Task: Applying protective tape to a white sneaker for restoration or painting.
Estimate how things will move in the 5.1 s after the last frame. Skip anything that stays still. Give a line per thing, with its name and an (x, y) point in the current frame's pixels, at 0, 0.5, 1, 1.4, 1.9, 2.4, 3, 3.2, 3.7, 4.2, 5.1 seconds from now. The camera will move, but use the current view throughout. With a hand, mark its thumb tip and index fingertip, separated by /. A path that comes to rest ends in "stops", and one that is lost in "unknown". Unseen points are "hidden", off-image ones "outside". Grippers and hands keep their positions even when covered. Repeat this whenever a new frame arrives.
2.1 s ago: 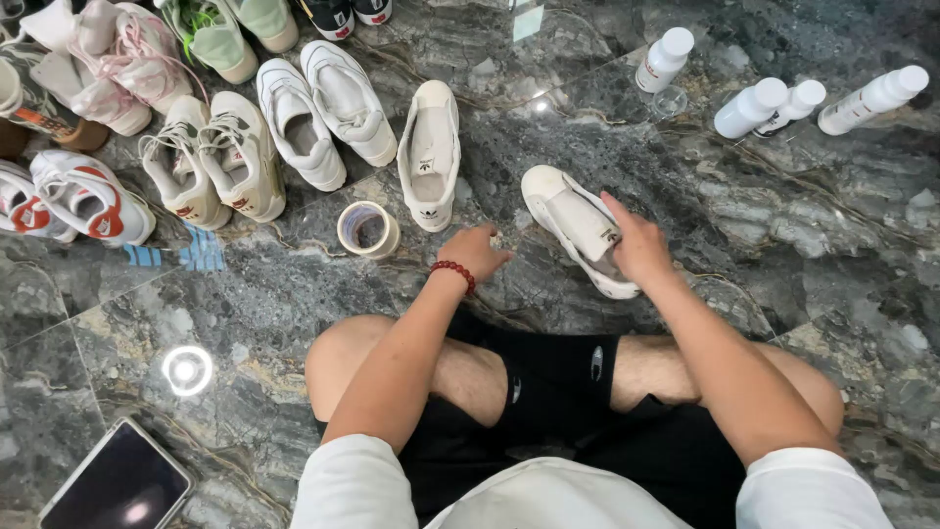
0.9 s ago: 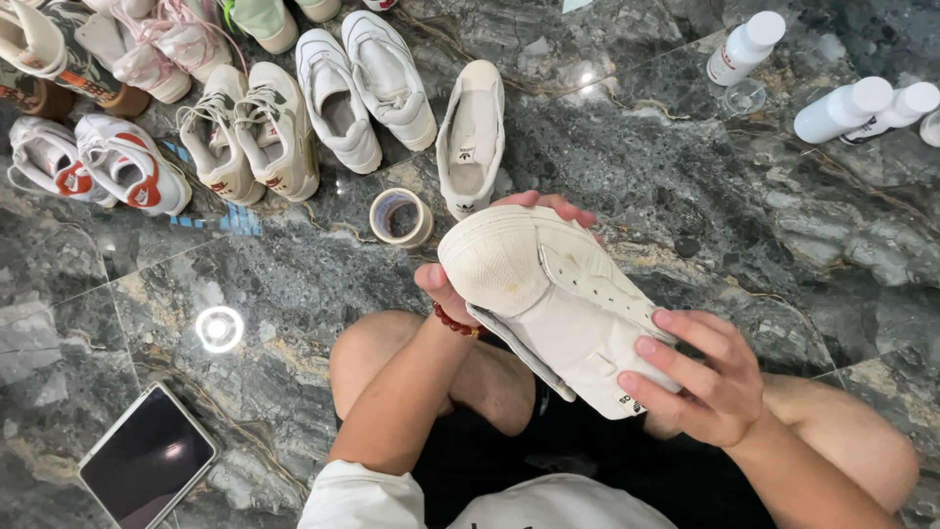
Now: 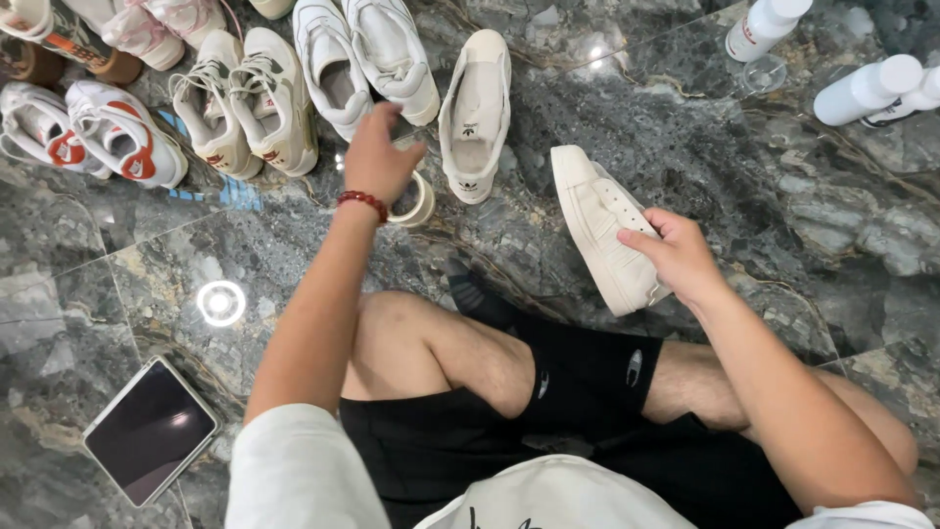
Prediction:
white laceless Adidas sneaker: (607, 232) (618, 250) (615, 248) (620, 249) (613, 249) (637, 236) (637, 236) (637, 236) (617, 246) (646, 211) (601, 347)
wide masking tape roll with blue-printed core: (404, 195) (398, 180) (393, 155) (324, 232) (339, 226) stops
narrow masking tape roll with orange-printed core: (408, 206) (408, 206) (408, 206) (408, 206) (470, 200) (618, 211) (641, 202) (556, 152) (543, 176) (558, 201) (596, 265)
left hand: (422, 145)/(396, 109) (408, 218)/(400, 192) (402, 196)/(397, 165) (385, 242)/(370, 215) (458, 203)/(466, 191) (572, 184)/(604, 191) (607, 247)/(617, 207) (554, 203)/(552, 173) (548, 203)/(541, 187) (553, 179)/(530, 136) (562, 332)/(583, 270)
right hand: (621, 235)/(620, 230) (622, 235)/(620, 232) (622, 229)/(622, 220) (627, 232)/(629, 223) (622, 229)/(620, 225) (610, 269)/(618, 245) (670, 226)/(643, 227) (678, 201)/(671, 186) (625, 241)/(633, 226) (628, 268)/(625, 256) (601, 350)/(626, 321)

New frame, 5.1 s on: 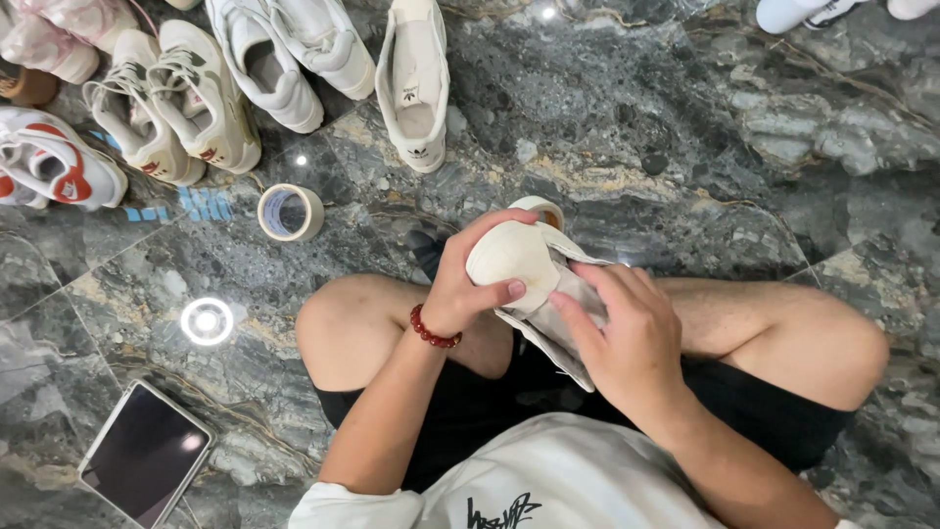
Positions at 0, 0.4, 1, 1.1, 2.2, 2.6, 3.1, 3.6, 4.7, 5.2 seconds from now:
white laceless Adidas sneaker: (546, 297) (542, 321) (536, 307) (536, 307) (543, 299) (542, 307) (554, 328) (544, 353) stops
wide masking tape roll with blue-printed core: (289, 213) (289, 213) (289, 213) (289, 213) (289, 213) (289, 213) (289, 213) (289, 213) (301, 231) (386, 206)
narrow masking tape roll with orange-printed core: (536, 215) (548, 237) (542, 226) (542, 227) (546, 221) (501, 208) (491, 218) (532, 253) (603, 219) (626, 217)
left hand: (517, 287)/(530, 221) (525, 291)/(541, 232) (514, 283)/(535, 234) (508, 282)/(535, 232) (521, 275)/(544, 230) (506, 240)/(512, 201) (493, 248)/(500, 213) (523, 252)/(512, 203) (337, 234)/(317, 212) (385, 263)/(380, 247)
right hand: (557, 298)/(577, 265) (565, 326)/(576, 298) (564, 288)/(570, 270) (551, 300)/(558, 280) (586, 276)/(584, 256) (585, 276)/(584, 257) (580, 278)/(571, 262) (552, 296)/(554, 246) (625, 227)/(626, 201) (610, 238)/(610, 212)

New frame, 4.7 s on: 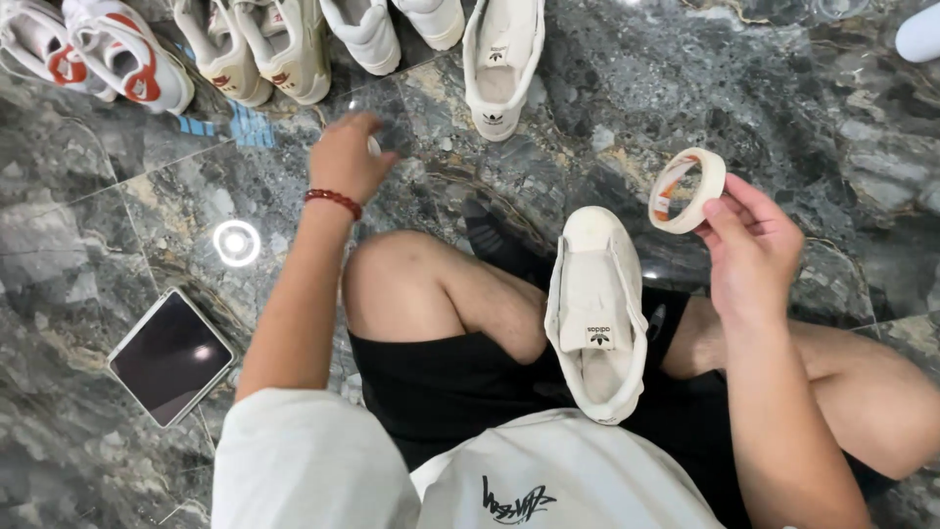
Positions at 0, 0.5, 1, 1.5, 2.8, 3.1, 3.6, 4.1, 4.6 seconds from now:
wide masking tape roll with blue-printed core: (357, 144) (459, 133) (659, 263) (647, 265) (632, 296) (604, 305) (583, 300) (574, 300) (575, 300)
narrow masking tape roll with orange-printed core: (686, 191) (705, 195) (700, 202) stops
left hand: (395, 154)/(379, 126) (447, 192)/(446, 174) (596, 309)/(615, 280) (613, 337)/(612, 320) (603, 317)/(612, 303) (599, 296)/(593, 307) (599, 305)/(600, 309) stops
right hand: (711, 204)/(721, 175) (681, 215)/(689, 186) (647, 309)/(667, 210) (633, 339)/(658, 320) (664, 321)/(667, 305) (643, 332)/(638, 310) (633, 331)/(638, 312) stops

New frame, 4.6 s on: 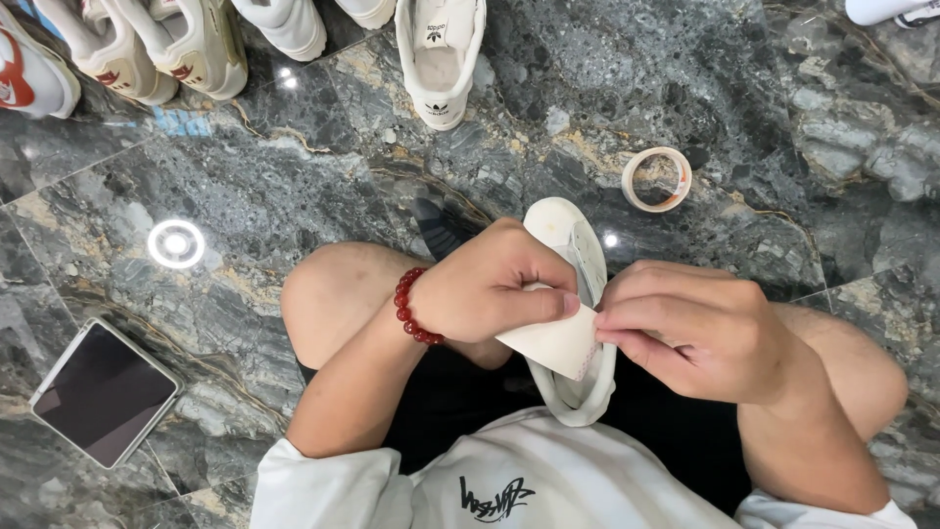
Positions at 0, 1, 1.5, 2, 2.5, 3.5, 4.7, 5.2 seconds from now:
wide masking tape roll with blue-printed core: (549, 331) (551, 331) (535, 310) (527, 301) (521, 281) (538, 223) (494, 311) (487, 322)
left hand: (568, 309)/(571, 308) (567, 312)/(571, 311) (559, 277)/(559, 283) (552, 265)/(541, 284) (547, 233)/(549, 251) (537, 216)/(529, 217) (492, 370)/(457, 340) (501, 370)/(457, 354)
right hand: (601, 330)/(607, 315) (602, 333)/(610, 321) (591, 302)/(595, 289) (588, 305)/(600, 289) (585, 269)/(585, 257) (602, 220)/(593, 216) (609, 243)/(595, 234) (584, 223)/(576, 210)

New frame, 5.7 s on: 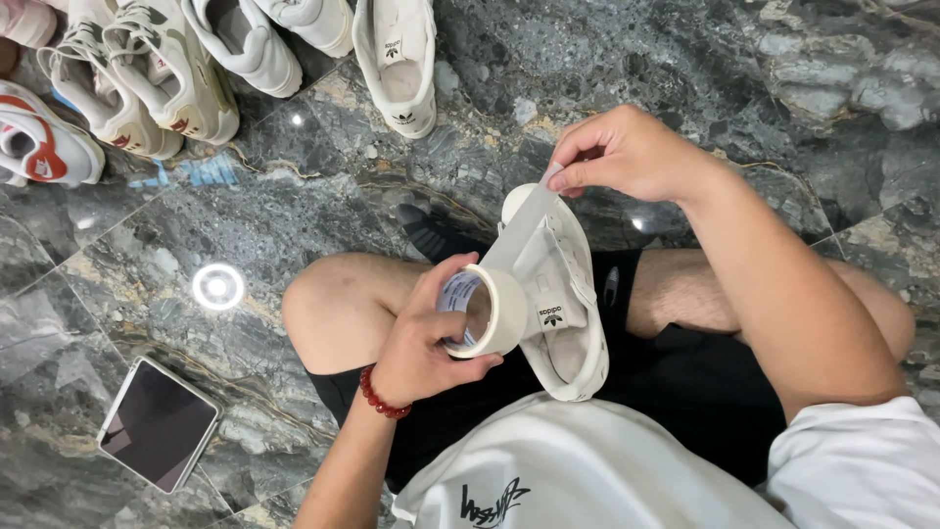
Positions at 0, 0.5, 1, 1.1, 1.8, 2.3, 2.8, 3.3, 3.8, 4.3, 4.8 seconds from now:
white laceless Adidas sneaker: (552, 292) (552, 292) (552, 292) (552, 292) (552, 292) (562, 277) (539, 276) (542, 296) (538, 283) stops
wide masking tape roll with blue-printed core: (483, 312) (507, 327) (516, 315) (514, 324) (499, 382) (485, 349) (528, 395) (565, 438) (624, 374) (628, 289) (620, 284)
left hand: (493, 360)/(460, 344) (519, 361)/(496, 350) (523, 351)/(540, 253) (535, 344)/(561, 288) (516, 432)/(507, 420) (487, 424)/(482, 416) (566, 452)/(560, 438) (601, 504)/(596, 496) (587, 381)/(578, 368) (549, 194)/(540, 198) (518, 206)/(520, 180)
right hand: (558, 189)/(549, 184) (556, 270)/(530, 256) (578, 378)/(565, 370) (577, 384)/(551, 376) (587, 309)/(544, 245) (596, 281)/(598, 258) (601, 270)/(603, 249) (579, 268)/(575, 266) (662, 317)/(613, 297) (602, 341)/(610, 297) (618, 341)/(638, 301)

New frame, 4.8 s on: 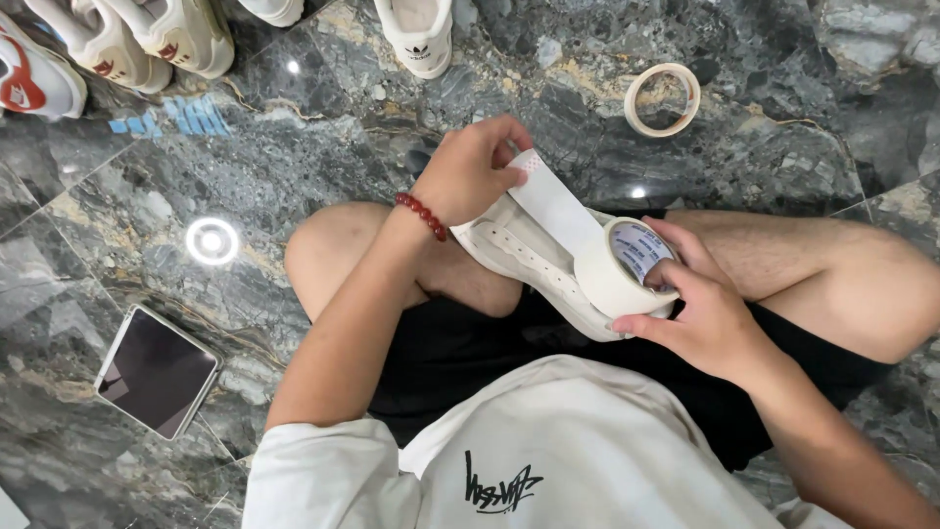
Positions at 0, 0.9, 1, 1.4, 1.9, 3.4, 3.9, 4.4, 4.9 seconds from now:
wide masking tape roll with blue-printed core: (626, 267) (630, 254) (627, 254) (630, 256) (644, 253) (630, 244) (627, 247) (628, 244) (643, 230)
left hand: (520, 179)/(524, 150) (504, 190)/(516, 171) (506, 188)/(516, 172) (509, 186)/(511, 177) (504, 185)/(512, 172) (508, 181)/(499, 167) (512, 181)/(515, 173) (509, 189)/(511, 177) (512, 193)/(503, 179)
right hand: (619, 327)/(643, 286) (621, 314)/(653, 279) (622, 315)/(652, 279) (618, 316)/(647, 279) (630, 306)/(665, 272) (613, 299)/(652, 272) (609, 302)/(651, 270) (616, 303)/(663, 274) (634, 275)/(672, 249)

